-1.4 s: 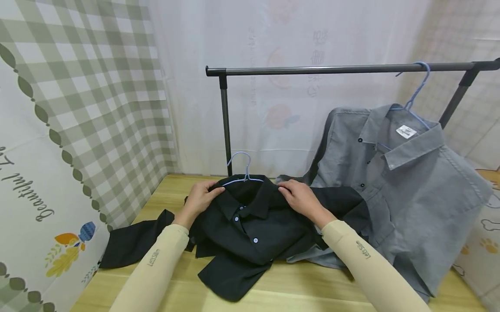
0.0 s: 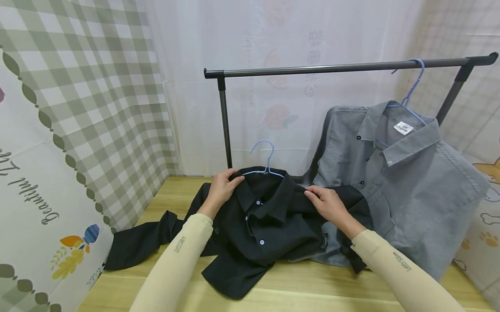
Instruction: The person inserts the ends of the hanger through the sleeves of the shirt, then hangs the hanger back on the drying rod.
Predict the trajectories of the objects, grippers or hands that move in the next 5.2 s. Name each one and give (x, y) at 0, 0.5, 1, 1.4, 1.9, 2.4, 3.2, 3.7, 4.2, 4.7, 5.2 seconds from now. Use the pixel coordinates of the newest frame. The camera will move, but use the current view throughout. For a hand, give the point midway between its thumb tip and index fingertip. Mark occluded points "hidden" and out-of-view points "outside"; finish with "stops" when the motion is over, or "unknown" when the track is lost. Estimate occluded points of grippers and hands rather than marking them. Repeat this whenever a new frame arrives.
black button-up shirt: (262, 228) (264, 225) (269, 220) (277, 217) (278, 216) (277, 215) (269, 202) (269, 209) (268, 210) (266, 215) (265, 214)
light blue hanger: (267, 170) (271, 164) (293, 158) (317, 162) (321, 175) (323, 175) (328, 170) stops
left hand: (247, 177) (249, 174) (257, 205) (268, 227) (265, 256) (250, 251) (188, 197) (229, 217) (230, 232) (222, 232) (207, 224)
right hand: (310, 193) (310, 185) (329, 181) (348, 193) (348, 205) stops

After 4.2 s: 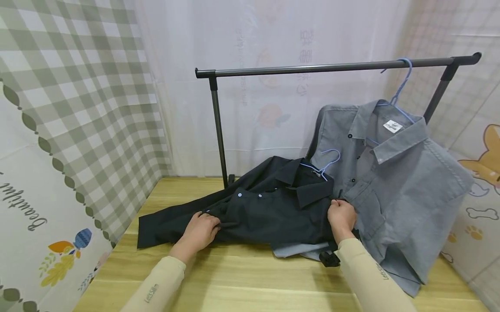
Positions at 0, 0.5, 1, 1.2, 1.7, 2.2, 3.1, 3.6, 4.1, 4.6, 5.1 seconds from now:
light blue hanger: (321, 172) (323, 170) (323, 169) (324, 168) (321, 165) (321, 166) (319, 164) (318, 163) (316, 160) (314, 144) (312, 125)
left hand: (224, 232) (216, 232) (201, 225) (182, 207) (181, 208) (237, 255) (226, 233) (220, 175) (228, 156) stops
right hand: (341, 204) (343, 202) (344, 202) (345, 202) (342, 198) (342, 198) (340, 196) (339, 195) (338, 192) (340, 178) (344, 159)

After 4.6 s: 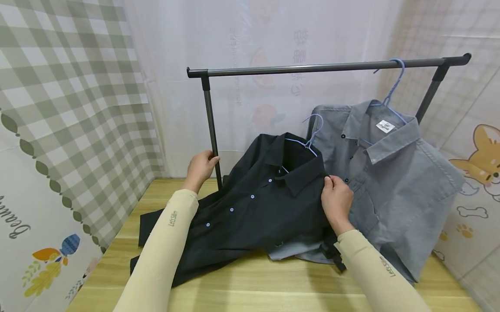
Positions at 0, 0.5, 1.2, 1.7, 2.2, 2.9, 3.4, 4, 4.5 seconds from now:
black button-up shirt: (252, 209) (254, 203) (245, 192) (240, 188) (239, 187) (231, 195) stops
light blue hanger: (308, 144) (306, 125) (278, 97) (257, 91) (241, 90) (222, 104) stops
right hand: (335, 178) (338, 159) (316, 131) (295, 121) (278, 117) (256, 132) (259, 139) (284, 178) (258, 218)

